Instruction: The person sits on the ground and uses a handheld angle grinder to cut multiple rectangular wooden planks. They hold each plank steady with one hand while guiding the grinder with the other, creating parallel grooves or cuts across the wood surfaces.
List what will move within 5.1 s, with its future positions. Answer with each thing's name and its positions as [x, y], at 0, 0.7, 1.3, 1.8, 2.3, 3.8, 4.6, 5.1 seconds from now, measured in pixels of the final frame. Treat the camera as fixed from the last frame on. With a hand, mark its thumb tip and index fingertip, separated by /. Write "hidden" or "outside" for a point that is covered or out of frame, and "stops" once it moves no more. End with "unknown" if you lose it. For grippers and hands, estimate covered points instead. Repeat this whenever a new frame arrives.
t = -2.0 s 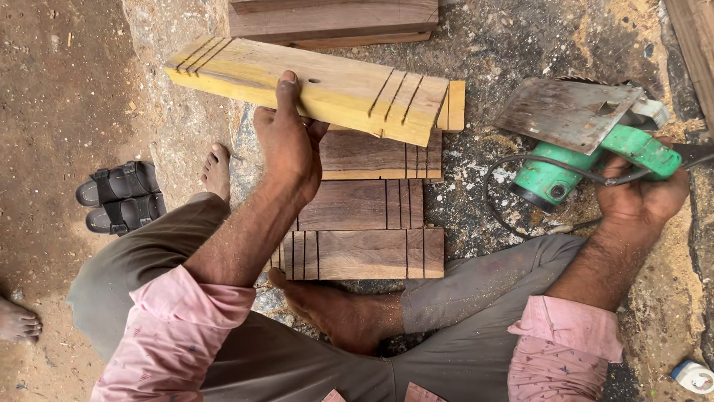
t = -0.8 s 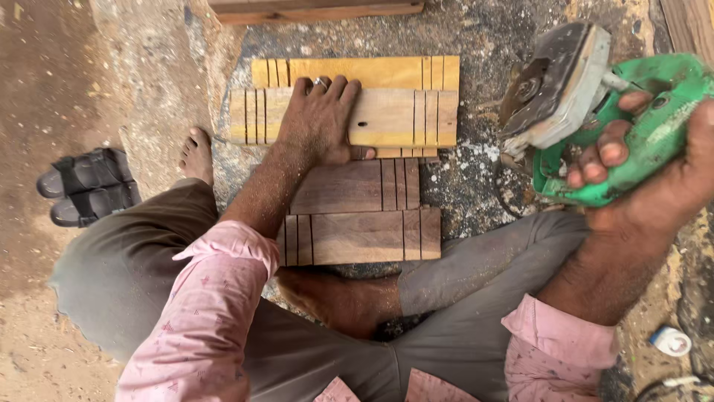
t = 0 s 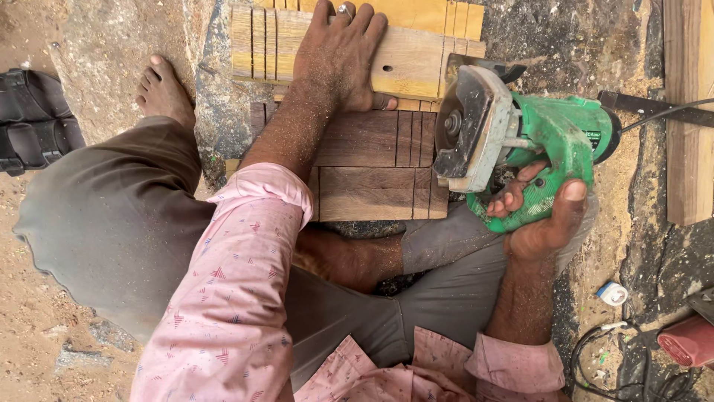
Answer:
green handheld power saw: [524, 140] [521, 127] [517, 114] [514, 98] [518, 67] [530, 80] [576, 74] [562, 112]
pale grooved plank with a knot hole: [363, 56] [363, 60] [361, 61] [360, 60] [356, 61] [357, 62] [351, 61] [358, 136]
left hand: [386, 112]/[368, 23] [387, 117]/[369, 24] [388, 118]/[367, 29] [388, 120]/[371, 25] [386, 121]/[371, 28] [384, 117]/[363, 34] [386, 114]/[360, 27] [397, 155]/[378, 90]
right hand: [584, 188]/[526, 179] [582, 175]/[529, 169] [575, 161]/[526, 156] [579, 140]/[525, 138] [582, 107]/[528, 111] [582, 118]/[537, 116] [683, 65]/[662, 30] [648, 118]/[649, 103]

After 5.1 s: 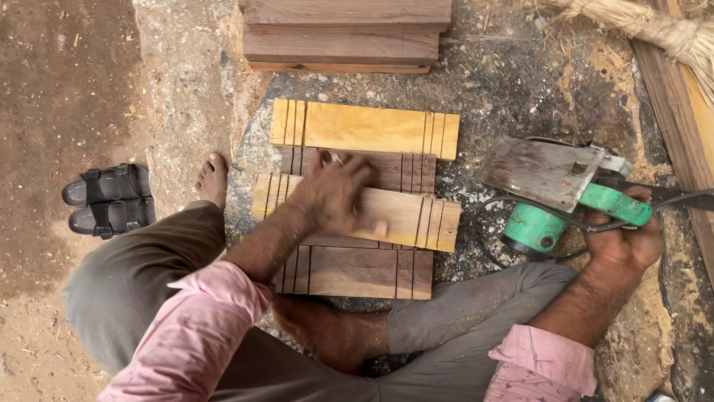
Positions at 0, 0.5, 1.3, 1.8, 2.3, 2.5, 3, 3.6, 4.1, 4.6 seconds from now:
green handheld power saw: [558, 192] [556, 191] [553, 180] [592, 177] [532, 231] [511, 227] [494, 219] [485, 212] [481, 198] [481, 180]
pale grooved plank with a knot hole: [357, 212] [350, 216] [403, 235] [378, 206] [375, 193] stops
yellow grooved plank: [365, 130] [358, 122] [382, 198] [356, 176] [342, 161] [341, 156] [339, 158] stops
left hand: [385, 231]/[372, 175] [343, 147]/[347, 82] [353, 238]/[342, 168] [335, 211]/[335, 152] [351, 196]/[355, 130] stops
right hand: [645, 200]/[642, 186] [638, 199]/[639, 191] [632, 194]/[632, 183] [709, 188]/[660, 188] [645, 255]/[568, 255] [596, 274]/[531, 262] [560, 277]/[511, 264] [542, 264]/[503, 251] [539, 247]/[501, 236] [533, 218]/[498, 216]

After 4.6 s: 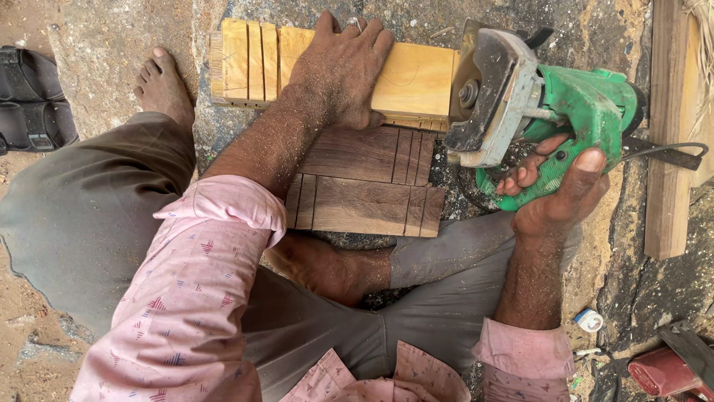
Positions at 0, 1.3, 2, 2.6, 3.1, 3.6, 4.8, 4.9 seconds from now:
green handheld power saw: [541, 112] [547, 146] [568, 27] [557, 148] [578, 20] [580, 107] [564, 126] [566, 129]
yellow grooved plank: [353, 74] [356, 74] [352, 73] [355, 74] [361, 78] [375, 65] [317, 69] [338, 80]
left hand: [366, 121]/[379, 37] [371, 123]/[373, 40] [368, 120]/[371, 38] [368, 123]/[370, 40] [372, 127]/[378, 44] [392, 97]/[395, 26] [304, 48]/[261, 75] [328, 82]/[330, 112]
right hand: [605, 157]/[545, 153] [627, 214]/[556, 194] [684, 28]/[589, 30] [630, 210]/[563, 187] outside/[614, 11] [672, 88]/[661, 67] [663, 143]/[657, 123] [659, 148]/[655, 127]

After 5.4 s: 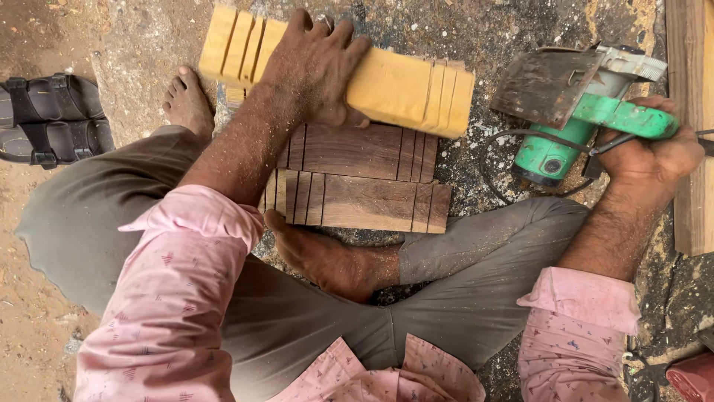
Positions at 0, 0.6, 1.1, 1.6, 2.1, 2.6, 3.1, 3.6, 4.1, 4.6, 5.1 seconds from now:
green handheld power saw: [575, 109] [590, 108] [559, 159] [535, 148] [529, 132] [537, 52] [563, 91] [547, 117] [540, 119] [535, 129] [559, 113]
yellow grooved plank: [337, 75] [337, 74] [334, 75] [335, 76] [337, 79] [336, 80] [340, 75] [335, 139] [331, 155] stops
dark brown plank: hidden hidden hidden hidden hidden hidden hidden hidden outside outside [351, 69]
left hand: [357, 130]/[355, 39] [363, 125]/[357, 32] [359, 127]/[350, 35] [362, 126]/[350, 36] [360, 127]/[351, 36] [362, 123]/[353, 36] [365, 119]/[350, 36] [358, 177]/[352, 99] outside outside [352, 118]/[338, 32]
right hand: [687, 128]/[669, 102] outside/[663, 106] [677, 205]/[582, 195] [606, 217]/[540, 198] [588, 198]/[538, 179] [608, 81]/[549, 76] [675, 104]/[645, 61] [625, 119]/[628, 110] [624, 129]/[624, 116] [617, 138]/[614, 133] [667, 110]/[645, 95]

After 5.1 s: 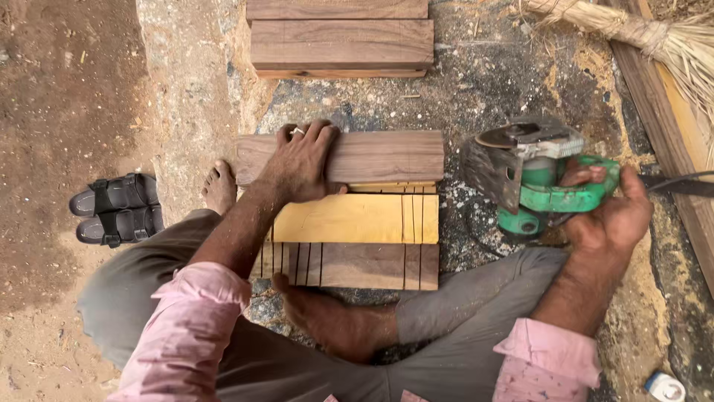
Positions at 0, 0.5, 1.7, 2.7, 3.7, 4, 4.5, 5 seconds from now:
green handheld power saw: [533, 176] [506, 205] [462, 215] [456, 203] [452, 184] [448, 173] [447, 157] [456, 112]
dark brown plank: [340, 157] [319, 164] stops
left hand: [346, 194]/[331, 127] [357, 202]/[341, 138] [355, 198]/[344, 139] [353, 198]/[342, 141] stops
right hand: [630, 169]/[604, 159] [634, 232]/[541, 235] [526, 266]/[476, 254] [511, 251]/[472, 240] [507, 222]/[468, 222] [505, 207]/[466, 210] [500, 181]/[466, 190] [510, 117]/[467, 131]

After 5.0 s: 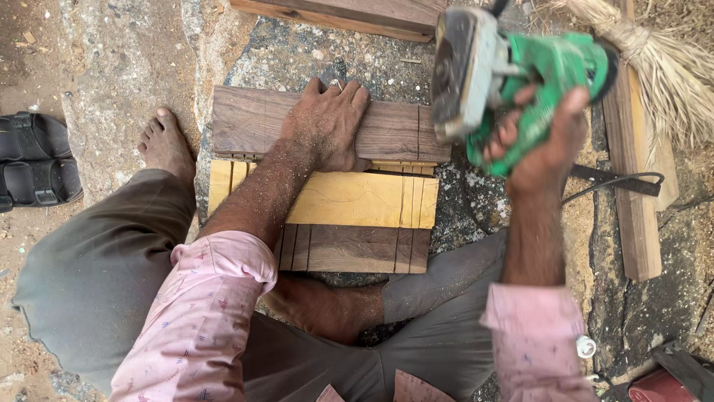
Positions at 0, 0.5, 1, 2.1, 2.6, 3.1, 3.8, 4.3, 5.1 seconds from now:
green handheld power saw: [515, 84] [512, 189] [510, 136] [519, 154] [538, 99] [572, 167] [603, 196] [534, 195] [506, 190]
dark brown plank: [332, 127] [333, 127] [331, 126] [331, 126] [329, 126] [348, 110] [344, 99] [334, 125] [336, 127]
left hand: [366, 167]/[352, 101] [365, 169]/[354, 96] [366, 170]/[351, 101] [363, 169]/[350, 100] [368, 166]/[355, 87] [337, 140]/[297, 91] [361, 161]/[373, 75] [359, 171]/[362, 92] [360, 170]/[351, 99]
right hand: [586, 97]/[517, 106] [576, 248]/[517, 227] [562, 169]/[512, 164] [575, 194]/[522, 182] [682, 76]/[600, 52] [680, 189]/[639, 144] outside/[693, 191] [661, 235]/[564, 222] [578, 241]/[509, 230]

